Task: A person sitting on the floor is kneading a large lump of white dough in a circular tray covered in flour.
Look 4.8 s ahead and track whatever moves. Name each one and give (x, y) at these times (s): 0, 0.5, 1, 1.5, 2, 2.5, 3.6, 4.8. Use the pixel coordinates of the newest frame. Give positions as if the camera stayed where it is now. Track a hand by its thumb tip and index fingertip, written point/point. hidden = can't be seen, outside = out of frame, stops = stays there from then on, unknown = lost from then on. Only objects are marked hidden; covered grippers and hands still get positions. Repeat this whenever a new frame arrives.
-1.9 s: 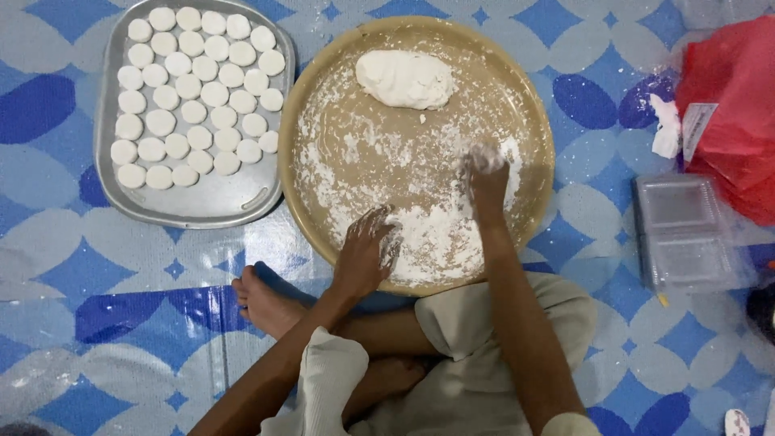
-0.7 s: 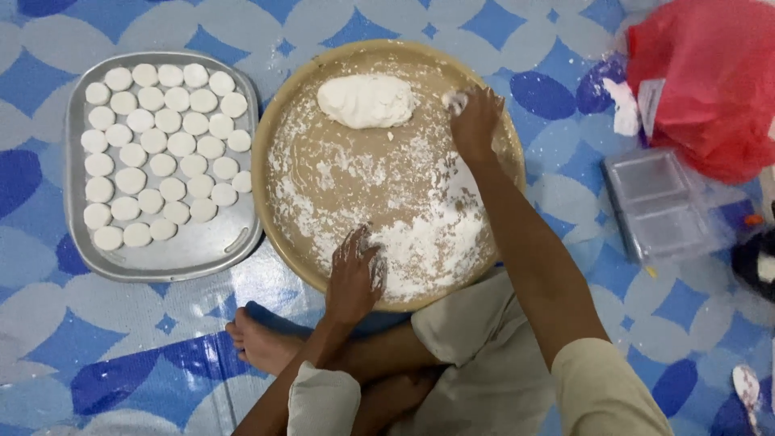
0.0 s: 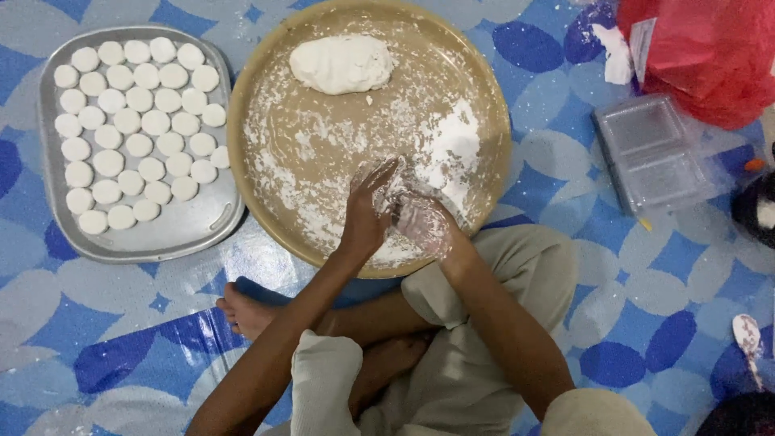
small white dough piece: (397, 201) (364, 175) (363, 177) (389, 181) (395, 177) (393, 173) (390, 179) (379, 177)
left hand: (386, 211)/(399, 160) (347, 168)/(357, 168) (354, 150)/(358, 154) (378, 150)/(388, 152) (359, 171)/(378, 175) (376, 186)/(369, 166) (388, 197)/(379, 175) (374, 181)/(360, 171)
right hand: (421, 196)/(406, 195) (410, 182)/(418, 168) (413, 179)/(432, 158) (392, 188)/(392, 154) (390, 180)/(401, 166) (389, 184)/(396, 165) (382, 186)/(396, 166) (377, 189)/(402, 160)

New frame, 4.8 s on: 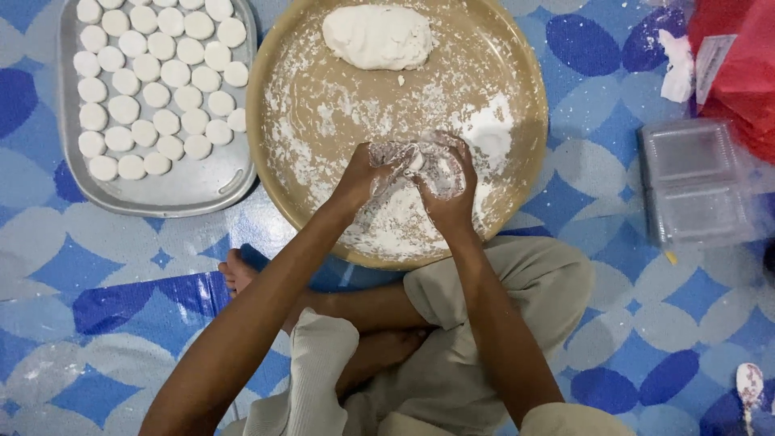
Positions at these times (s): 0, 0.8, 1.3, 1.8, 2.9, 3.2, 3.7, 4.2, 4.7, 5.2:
left hand: (411, 164)/(396, 150) (396, 177)/(380, 152) (399, 191)/(388, 160) (395, 180)/(392, 163) (385, 175)/(376, 153) (375, 173)/(376, 157) (382, 175)/(383, 159) (396, 179)/(390, 165) (401, 173)/(387, 151) (393, 182)/(385, 159)
right hand: (411, 173)/(444, 146) (410, 171)/(446, 145) (409, 178)/(428, 151) (409, 177)/(428, 152) (402, 171)/(421, 146) (409, 171)/(429, 147) (408, 175)/(431, 158) (415, 175)/(432, 152) stops

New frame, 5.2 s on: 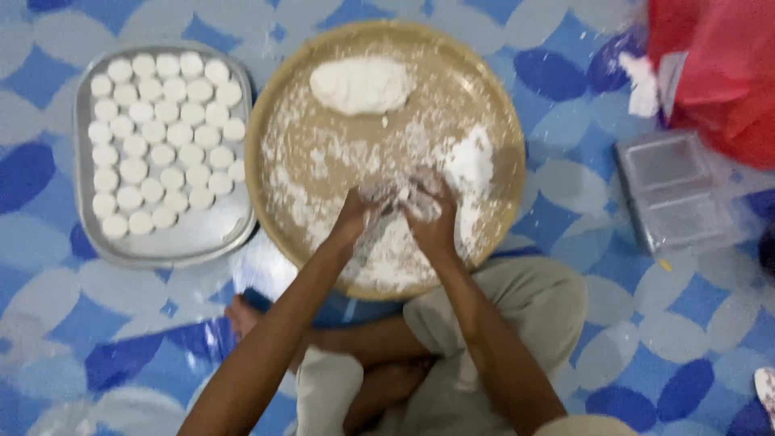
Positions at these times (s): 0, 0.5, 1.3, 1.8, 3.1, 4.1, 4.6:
small white dough piece: (403, 191) (397, 189) (401, 194) (394, 191) (494, 143) (419, 180) (390, 176)
left hand: (380, 207)/(371, 187) (383, 207)/(374, 186) (393, 208)/(383, 187) (389, 216)/(388, 191) (361, 245)/(362, 213) (390, 215)/(386, 183) (372, 202)/(371, 175)
right hand: (396, 197)/(410, 176) (395, 200)/(407, 175) (395, 203)/(406, 180) (396, 211)/(399, 185) (494, 149)/(506, 131) (429, 181)/(445, 158) (414, 186)/(423, 170)

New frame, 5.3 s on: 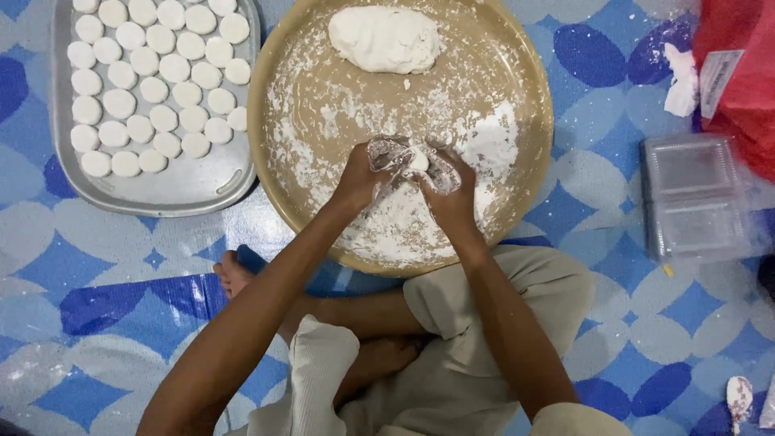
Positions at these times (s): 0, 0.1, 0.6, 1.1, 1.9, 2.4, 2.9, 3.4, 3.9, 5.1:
small white dough piece: (418, 161) (417, 159) (414, 165) (412, 166) (414, 161) (419, 158) (411, 165) (417, 145) (394, 163) (381, 167)
left hand: (399, 174)/(403, 149) (401, 173)/(397, 148) (413, 174)/(396, 150) (393, 176)/(387, 150) (398, 175)/(391, 153) (390, 179)/(381, 153) (393, 178)/(392, 155) (372, 167)/(358, 144) (383, 179)/(388, 139) (369, 190)/(380, 154)
right hand: (415, 173)/(445, 143) (413, 172)/(446, 139) (409, 180)/(426, 153) (408, 182)/(431, 155) (409, 175)/(426, 150) (413, 174)/(431, 149) (412, 178)/(421, 153) (427, 160)/(440, 141) (425, 167)/(433, 148) (425, 167)/(433, 143)

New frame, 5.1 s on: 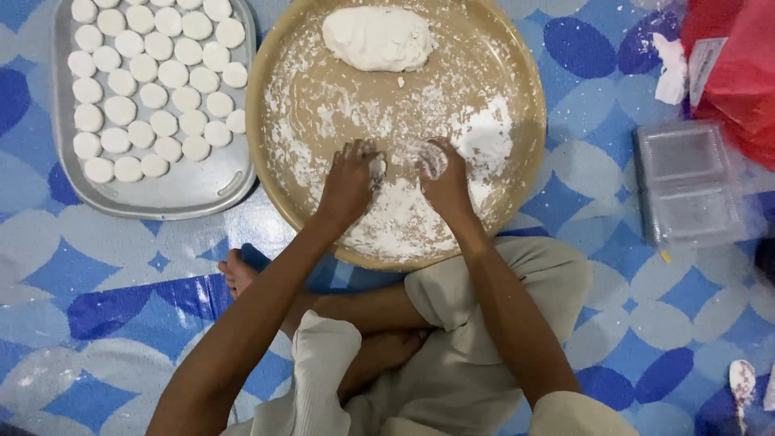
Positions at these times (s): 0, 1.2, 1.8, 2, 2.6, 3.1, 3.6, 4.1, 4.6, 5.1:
small white dough piece: (378, 167) (403, 171) (412, 190) (409, 192) (408, 184) (412, 186) (410, 186) (411, 178) (413, 181) (408, 169)
left hand: (366, 190)/(377, 154) (385, 173)/(369, 154) (405, 194)/(399, 172) (404, 200)/(399, 177) (398, 185)/(389, 156) (406, 187)/(399, 163) (408, 190)/(400, 167) (396, 178)/(381, 154) (399, 186)/(388, 160) (391, 177)/(392, 159)
right hand: (421, 165)/(428, 142) (390, 182)/(400, 143) (390, 196)/(406, 133) (386, 203)/(404, 137) (393, 195)/(399, 146) (387, 195)/(396, 147) (390, 197)/(399, 148) (396, 187)/(400, 148) stops

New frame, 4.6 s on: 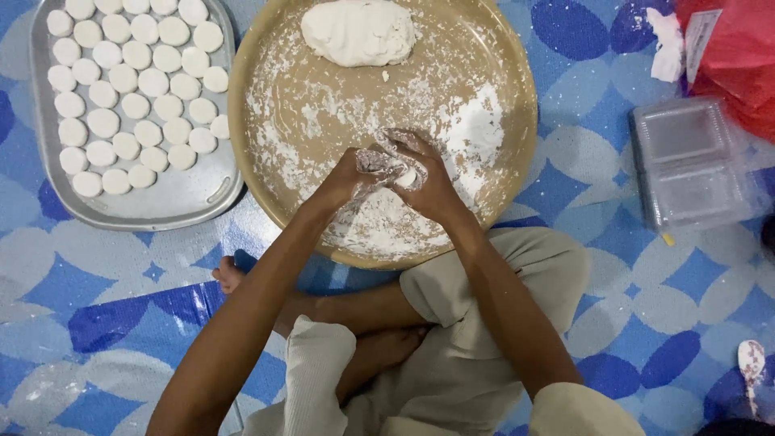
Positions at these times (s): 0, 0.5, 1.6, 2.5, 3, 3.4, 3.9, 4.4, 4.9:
small white dough piece: (406, 176) (401, 164) (468, 154) (420, 71) (420, 73) (425, 67) (394, 147) (396, 145) (400, 180)
left hand: (392, 182)/(380, 155) (384, 173)/(384, 154) (352, 214)/(349, 174) (358, 231)/(358, 192) (356, 233)/(358, 197) (358, 229)/(355, 191) (367, 179)/(363, 152) (380, 166)/(375, 147) (395, 185)/(380, 151)
right hand: (388, 187)/(392, 147) (390, 181)/(395, 145) (495, 135)/(471, 139) (411, 84)/(433, 50) (407, 78)/(435, 56) (422, 76)/(433, 59) (406, 166)/(431, 150) (403, 160)/(425, 149) (378, 190)/(395, 126)

